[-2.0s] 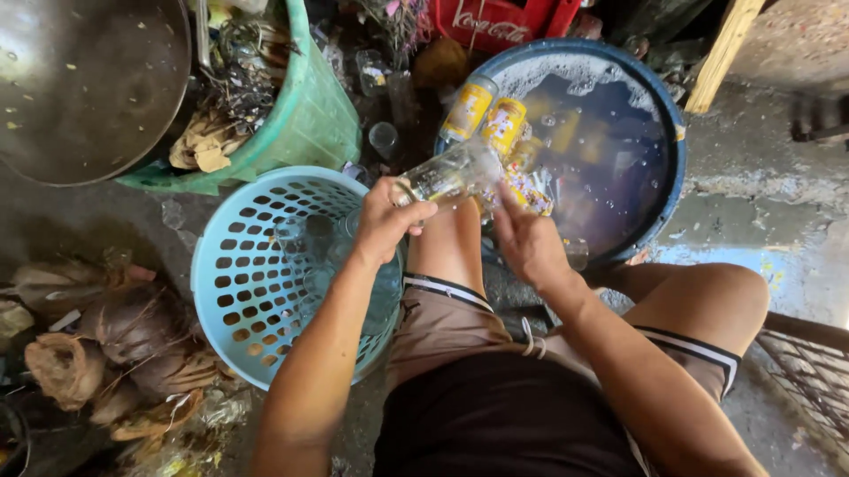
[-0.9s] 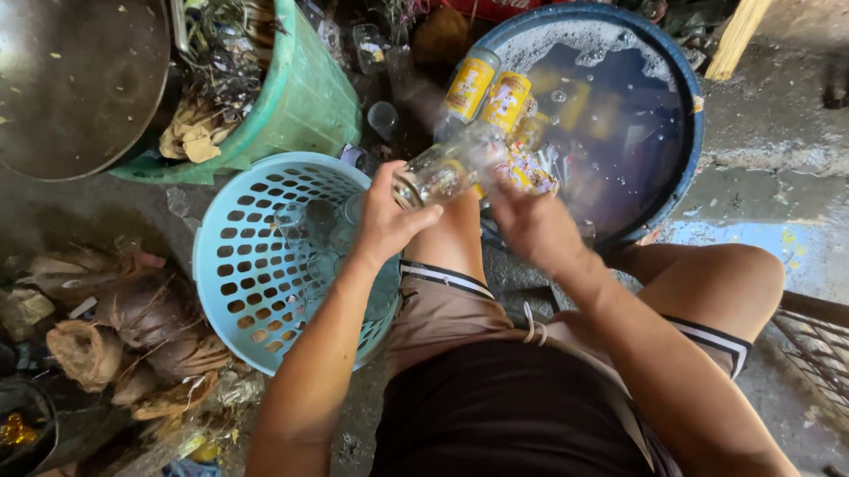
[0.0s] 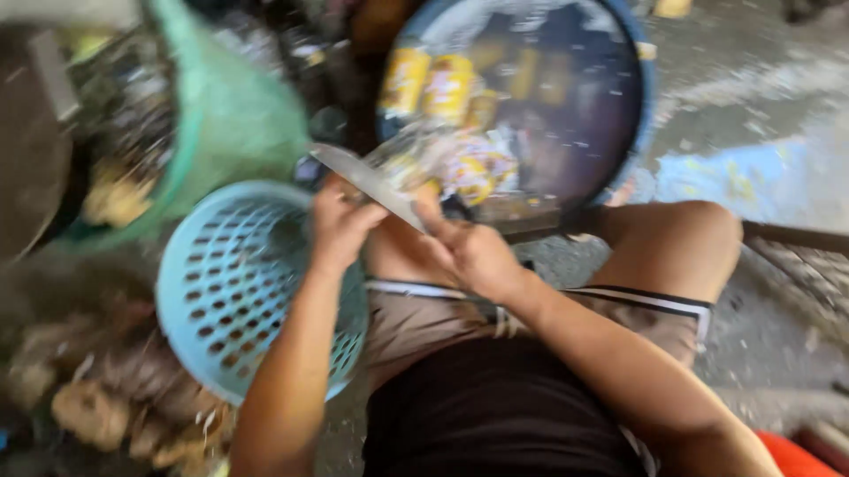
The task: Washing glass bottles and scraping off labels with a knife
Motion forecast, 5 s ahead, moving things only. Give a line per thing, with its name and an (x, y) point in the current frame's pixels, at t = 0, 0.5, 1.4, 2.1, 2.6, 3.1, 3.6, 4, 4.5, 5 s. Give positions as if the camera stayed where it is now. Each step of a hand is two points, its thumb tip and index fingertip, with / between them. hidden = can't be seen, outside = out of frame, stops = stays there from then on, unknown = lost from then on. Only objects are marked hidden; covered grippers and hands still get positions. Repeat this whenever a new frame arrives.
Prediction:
clear glass jar: (405, 155) (516, 80) (528, 64) (398, 161) (382, 181) (393, 182) (399, 177) (401, 170) (391, 162) (397, 173)
kitchen knife: (391, 200) (591, 172) (578, 120) (410, 182) (381, 158) (386, 156) (436, 156) (394, 170) (400, 168) (375, 201)
left hand: (388, 194)/(366, 177) (503, 109)/(496, 72) (511, 105)/(508, 66) (392, 204)/(358, 148) (374, 222)/(345, 168) (380, 220)/(357, 165) (385, 217)/(365, 163) (382, 218)/(358, 160) (376, 213)/(345, 157) (380, 218)/(348, 168)
right hand: (420, 239)/(416, 218) (579, 175)/(567, 181) (573, 137)/(557, 149) (444, 238)/(439, 207) (429, 226)/(431, 202) (431, 231)/(427, 199) (444, 206)/(444, 179) (428, 231)/(424, 204) (430, 229)/(427, 200) (420, 241)/(425, 230)

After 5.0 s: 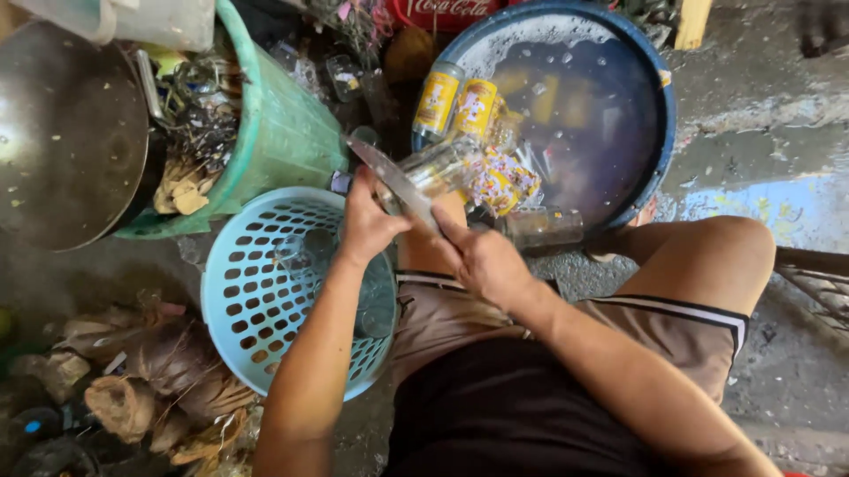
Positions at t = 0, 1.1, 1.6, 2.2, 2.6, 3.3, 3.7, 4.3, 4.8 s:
clear glass jar: (432, 174) (430, 172) (427, 173) (426, 168) (419, 169) (417, 177) (431, 177) (415, 175) (425, 177)
kitchen knife: (411, 199) (398, 206) (485, 170) (421, 196) (452, 177) (450, 174) (421, 190) (446, 174) (482, 184)
left hand: (415, 215)/(388, 167) (407, 209)/(385, 178) (423, 210)/(386, 164) (417, 204)/(385, 172) (418, 201)/(386, 173) (421, 214)/(384, 171) (422, 221)/(393, 173) (417, 216)/(384, 167) (401, 189)/(389, 191)
right hand: (452, 238)/(456, 229) (424, 249)/(443, 254) (492, 202)/(495, 184) (454, 242)/(455, 216) (471, 241)/(479, 233) (460, 215)/(461, 208) (460, 235)/(463, 221) (469, 231)/(474, 240) (499, 216)/(506, 253)

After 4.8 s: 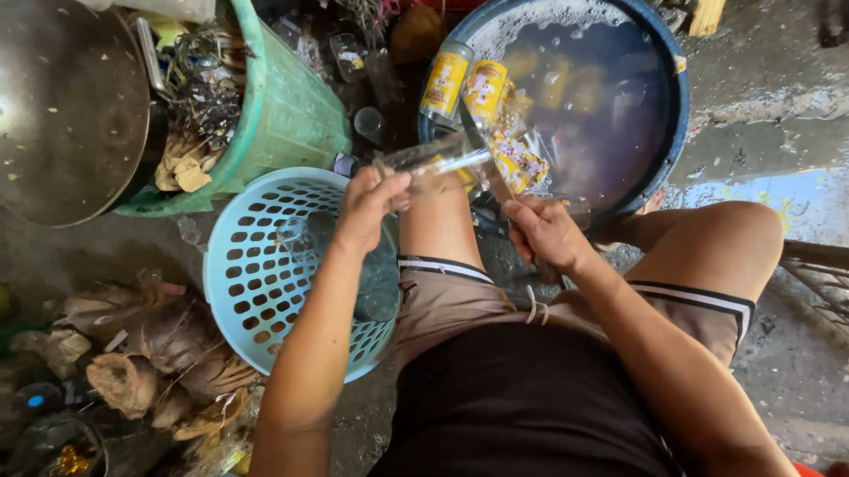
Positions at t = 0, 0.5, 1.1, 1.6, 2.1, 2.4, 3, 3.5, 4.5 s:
clear glass jar: (432, 162) (442, 167) (435, 156) (508, 102) (562, 88) (555, 83) (550, 70) (352, 113) (303, 238)
kitchen knife: (491, 170) (496, 146) (480, 156) (567, 150) (589, 127) (619, 162) (559, 128) (644, 136) (589, 165)
left hand: (408, 173)/(396, 175) (427, 214)/(399, 156) (432, 182)/(403, 159) (498, 135)/(475, 95) (545, 116)/(543, 78) (565, 105)/(539, 86) (535, 52)/(525, 100) (338, 139)/(339, 139) (358, 247)/(334, 233)
right hand: (507, 203)/(513, 241) (499, 183)/(490, 199) (491, 199)/(491, 172) (567, 186)/(574, 186) (589, 146)/(574, 168) (605, 172)/(590, 180) (563, 159)/(562, 138) (642, 166)/(637, 186) (595, 205)/(586, 215)

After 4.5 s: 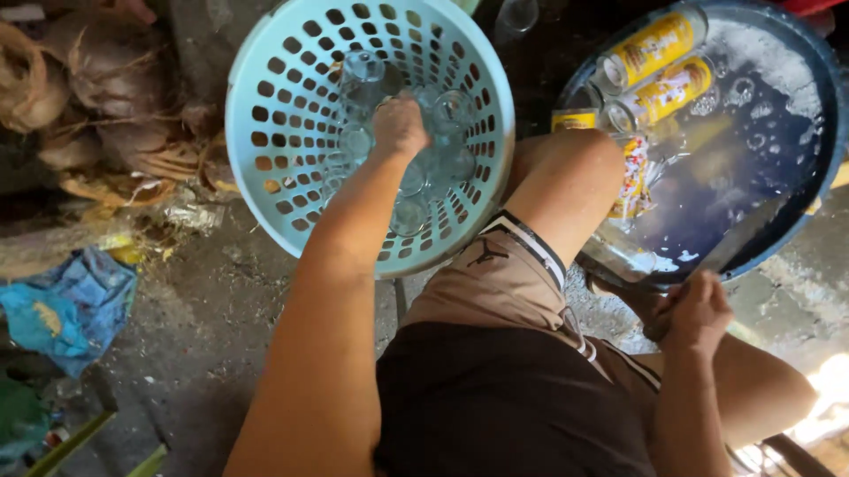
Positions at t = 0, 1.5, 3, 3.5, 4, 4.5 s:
kitchen knife: (730, 249) outside outside outside (836, 268) (800, 248)
glass jar with red and white label: hidden hidden hidden (802, 207) outside (790, 163)
left hand: (421, 140)/(406, 106) (458, 100)/(405, 36) (705, 210)/(706, 193) (784, 223)/(831, 176) outside (805, 177)/(842, 93)
right hand: (696, 283)/(685, 288) outside outside outside (793, 258)/(775, 264) (719, 232)/(710, 248)

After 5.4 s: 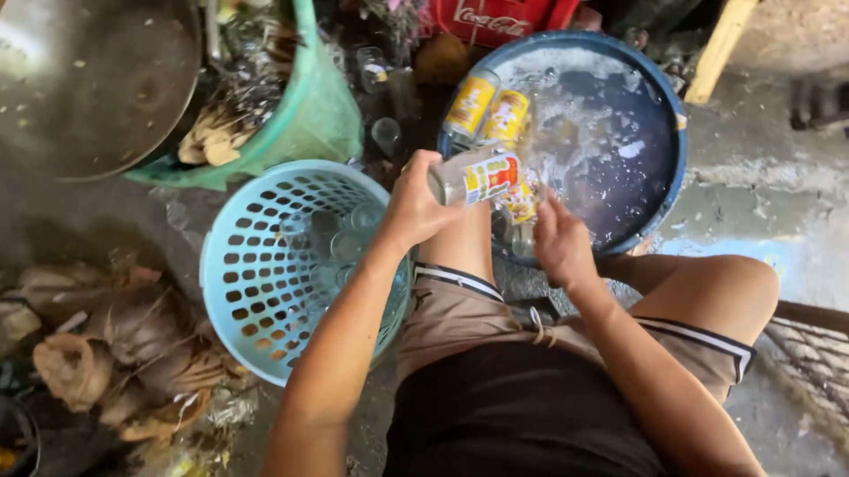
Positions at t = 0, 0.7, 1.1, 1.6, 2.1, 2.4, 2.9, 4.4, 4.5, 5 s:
kitchen knife: (537, 179) (447, 175) (549, 172) (445, 167) (474, 175) (516, 167) (540, 163) (506, 175) (440, 160) (450, 175)
left hand: (469, 213)/(441, 159) (463, 213)/(449, 168) (462, 211)/(444, 164) (459, 217)/(434, 167) (457, 218)/(436, 171) (455, 223)/(433, 173) (458, 222)/(430, 171) (457, 213)/(434, 161) (457, 211)/(434, 161) (456, 199)/(429, 159)
right hand: (531, 213)/(527, 197) (489, 220)/(500, 234) (529, 191)/(526, 194) (479, 225)/(486, 213) (502, 191)/(507, 216) (510, 223)/(510, 202) (531, 204)/(528, 204) (492, 226)/(495, 223) (491, 240)/(501, 246) (486, 242)/(491, 241)

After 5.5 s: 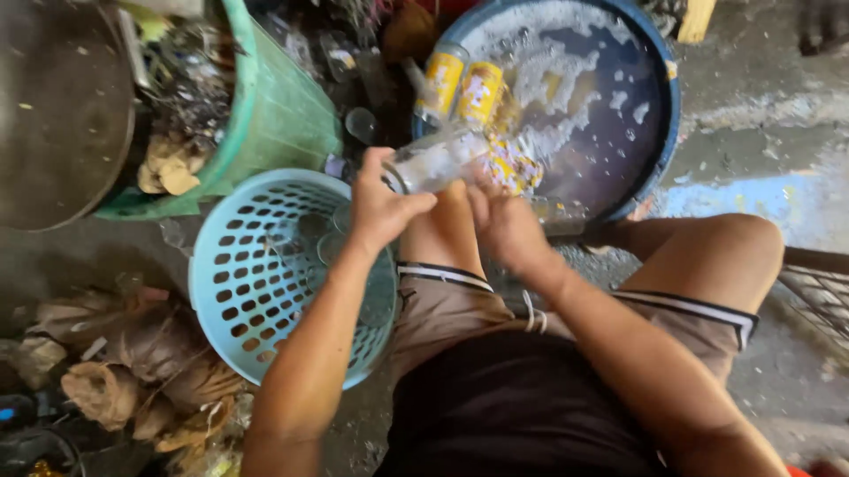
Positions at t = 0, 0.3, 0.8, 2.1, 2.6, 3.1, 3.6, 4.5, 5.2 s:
kitchen knife: (458, 146) (477, 158) (551, 155) (605, 143) (476, 176) (423, 174) (428, 179) (468, 168) (474, 163)
glass jar with red and white label: (435, 159) (431, 164) (464, 142) (525, 110) (434, 165) (445, 162) (450, 170) (435, 167) (430, 161)
left hand: (431, 197)/(399, 155) (428, 197)/(395, 157) (466, 174)/(439, 124) (503, 142)/(494, 92) (428, 207)/(393, 158) (433, 209)/(400, 157) (429, 210)/(415, 162) (433, 203)/(397, 162) (430, 191)/(395, 161)
right hand: (461, 208)/(464, 188) (479, 220)/(482, 214) (555, 176)/(545, 185) (588, 177)/(586, 172) (477, 224)/(482, 222) (467, 218)/(463, 194) (478, 217)/(485, 225) (470, 213)/(472, 196) (475, 222)/(480, 215)

